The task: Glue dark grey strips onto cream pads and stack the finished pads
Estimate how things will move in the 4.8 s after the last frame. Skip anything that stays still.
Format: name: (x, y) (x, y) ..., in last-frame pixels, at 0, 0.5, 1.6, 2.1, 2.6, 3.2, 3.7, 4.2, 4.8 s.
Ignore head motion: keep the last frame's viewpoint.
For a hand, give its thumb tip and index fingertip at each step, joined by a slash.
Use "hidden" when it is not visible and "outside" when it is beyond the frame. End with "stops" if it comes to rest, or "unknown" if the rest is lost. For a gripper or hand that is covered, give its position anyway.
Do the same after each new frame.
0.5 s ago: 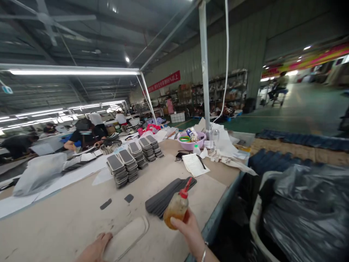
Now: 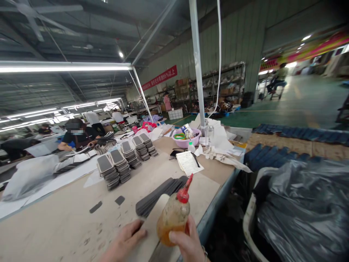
glue bottle with red nozzle: (174, 217) (175, 220) (173, 217) (166, 223) (158, 229) outside outside outside outside
small stack of long cream pads: (152, 226) (166, 222) stops
single dark grey strip: hidden hidden hidden (133, 189) outside outside outside stops
left hand: (144, 230)/(146, 232) (174, 193)/(171, 186) (152, 200)/(149, 204) (123, 206)/(124, 206) outside outside outside outside outside
right hand: (172, 238)/(171, 209) (175, 242)/(171, 213) (171, 231)/(172, 211) unknown

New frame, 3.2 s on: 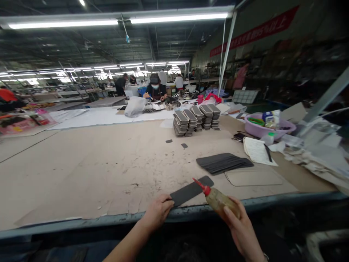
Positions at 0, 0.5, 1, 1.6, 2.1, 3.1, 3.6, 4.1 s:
glue bottle with red nozzle: (221, 202) (207, 205) (212, 205) (201, 203) (195, 201) (201, 199) (193, 201) (223, 197)
left hand: (171, 205)/(176, 203) (202, 209)/(207, 201) (206, 223)/(203, 201) (173, 198)/(176, 198) stops
right hand: (227, 208)/(229, 198) (209, 213)/(217, 202) (220, 206)/(215, 198) (205, 210)/(208, 200) (200, 209)/(202, 198) (205, 206)/(206, 197) (197, 207)/(199, 198) (225, 202)/(229, 197)

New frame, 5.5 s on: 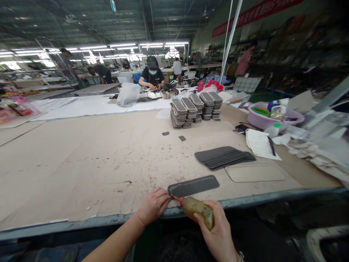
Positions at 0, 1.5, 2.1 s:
glue bottle with red nozzle: (196, 210) (236, 202) (242, 196)
right hand: (200, 214)/(203, 205) (238, 207)/(244, 202) (246, 199)/(253, 197)

